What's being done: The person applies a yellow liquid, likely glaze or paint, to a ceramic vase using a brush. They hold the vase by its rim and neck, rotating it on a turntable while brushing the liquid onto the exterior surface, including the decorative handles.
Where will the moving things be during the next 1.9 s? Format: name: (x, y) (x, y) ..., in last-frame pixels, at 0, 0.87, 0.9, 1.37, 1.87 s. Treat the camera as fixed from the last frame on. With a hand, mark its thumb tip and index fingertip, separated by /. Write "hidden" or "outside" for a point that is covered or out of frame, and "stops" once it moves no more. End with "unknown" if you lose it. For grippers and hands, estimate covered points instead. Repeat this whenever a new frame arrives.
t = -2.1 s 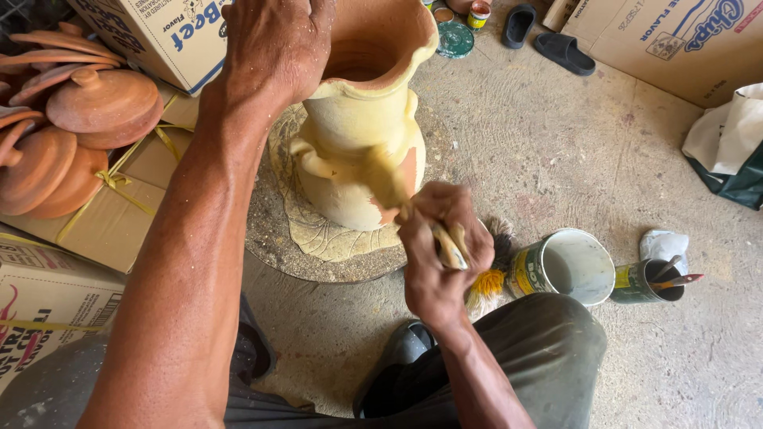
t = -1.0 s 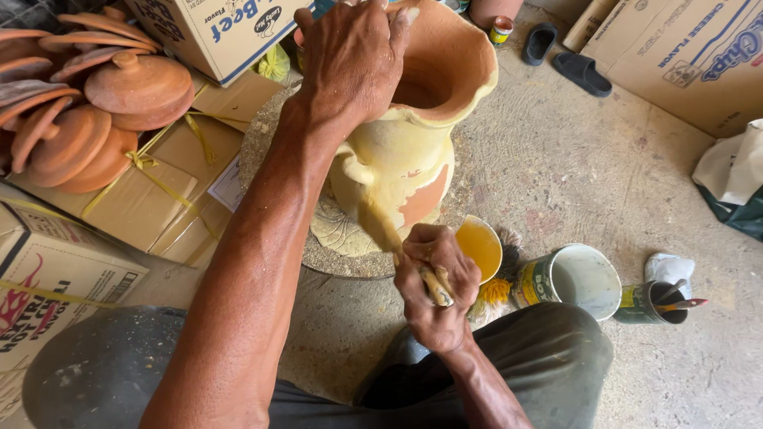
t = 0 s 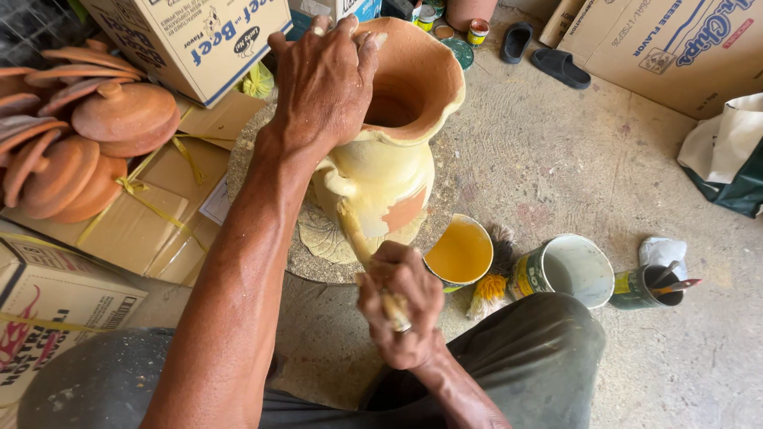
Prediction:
yellow-painted terracotta vase: (381, 137) (423, 145) (423, 145) (411, 137) (398, 135)
wide wooden paintbrush: (367, 260) (528, 241) (527, 240) (441, 232) (390, 252)
left hand: (371, 41)/(349, 23) (387, 98)/(375, 93) (397, 121)/(384, 108) (407, 131)/(368, 130) (385, 80)/(346, 95)
right hand: (396, 252)/(408, 251) (568, 250)/(559, 249) (564, 248)/(555, 246) (478, 240)/(472, 235) (412, 262)/(406, 264)

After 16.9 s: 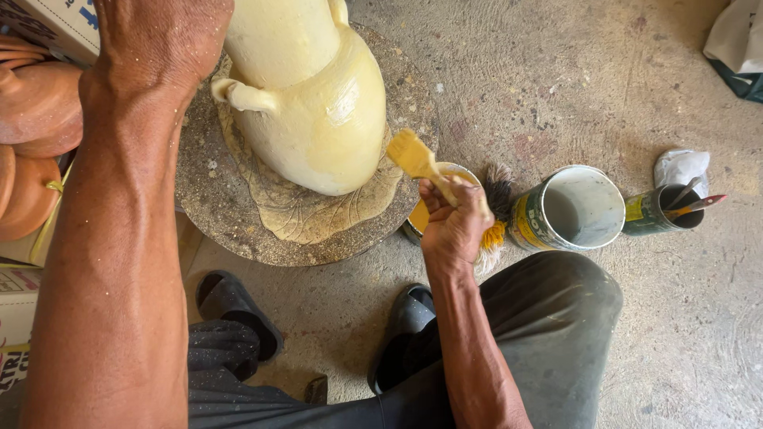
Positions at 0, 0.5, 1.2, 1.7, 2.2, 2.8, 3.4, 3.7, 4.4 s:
yellow-painted terracotta vase: hidden hidden (300, 51) (329, 69) (332, 88) (399, 62) stops
wide wooden paintbrush: (432, 175) (416, 208) (503, 171) (505, 181) (505, 177) (502, 179) (478, 103) (385, 233) (417, 197)
right hand: (449, 183)/(447, 183) (433, 214)/(431, 210) (553, 190)/(544, 191) (562, 197)/(553, 198) (563, 194)/(547, 195) (539, 196)/(532, 186) (515, 121)/(514, 106) (405, 255)/(397, 229) (447, 212)/(428, 204)

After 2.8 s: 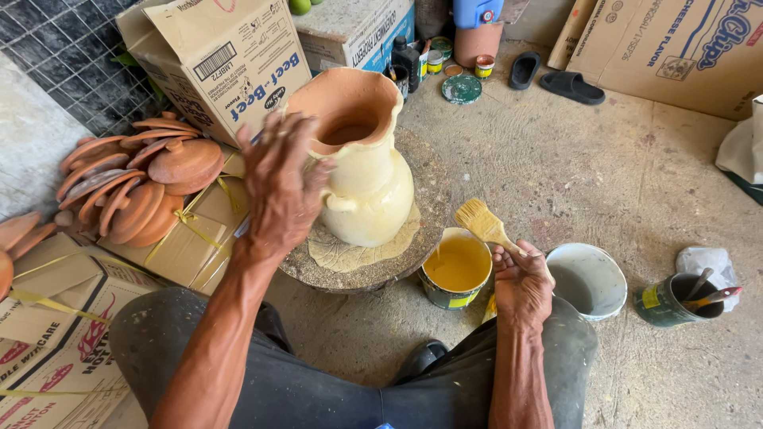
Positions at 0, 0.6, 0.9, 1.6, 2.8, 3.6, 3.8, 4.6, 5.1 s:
wide wooden paintbrush: (497, 236) (451, 166) (382, 225) (410, 217) (446, 214) (419, 206) (454, 162) (451, 174) (459, 175)
left hand: (328, 158)/(314, 118) (327, 272)/(300, 255) (336, 287)/(307, 260) (344, 286)/(314, 259) (389, 289)/(369, 298) (408, 279)/(385, 285) (409, 277)/(386, 283) (409, 280)/(388, 287) (413, 280)/(391, 281)
right hand: (526, 251)/(522, 243) (474, 177)/(472, 168) (392, 238)/(390, 226) (428, 228)/(418, 223) (456, 221)/(452, 218) (427, 212)/(429, 205) (475, 177)/(469, 183) (469, 184)/(466, 181) (477, 187)/(472, 185)

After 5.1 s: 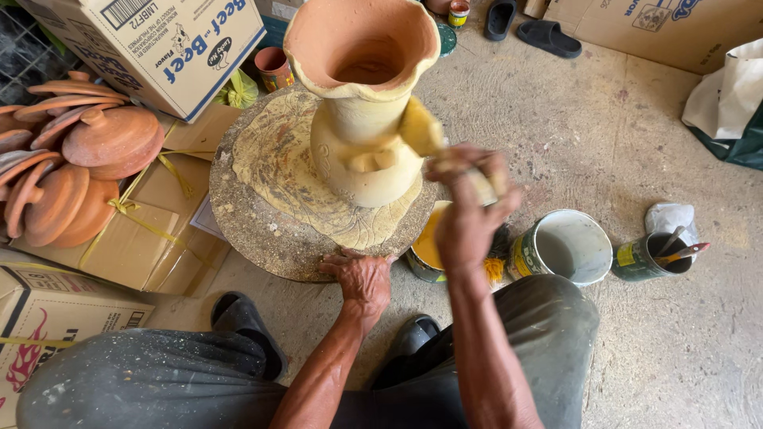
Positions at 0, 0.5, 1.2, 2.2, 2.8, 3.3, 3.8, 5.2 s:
yellow-painted terracotta vase: (365, 105) (365, 105) (365, 105) (365, 105) (365, 105) (365, 105) (365, 105) (353, 95)
wide wooden paintbrush: (441, 150) (431, 160) (422, 220) (400, 214) (422, 205) (443, 198) (414, 226) (470, 223)
left hand: (389, 262)/(365, 265) (387, 269)/(378, 260) (396, 261)/(371, 262) (396, 262)/(371, 259) (397, 262)/(367, 257) (398, 263)/(368, 261) (398, 263)/(370, 262) (354, 104)/(321, 78)
right hand: (463, 165)/(456, 162) (448, 170)/(443, 165) (434, 228)/(431, 223) (404, 220)/(406, 217) (428, 207)/(429, 207) (456, 197)/(449, 198) (430, 233)/(428, 233) (514, 237)/(500, 235)

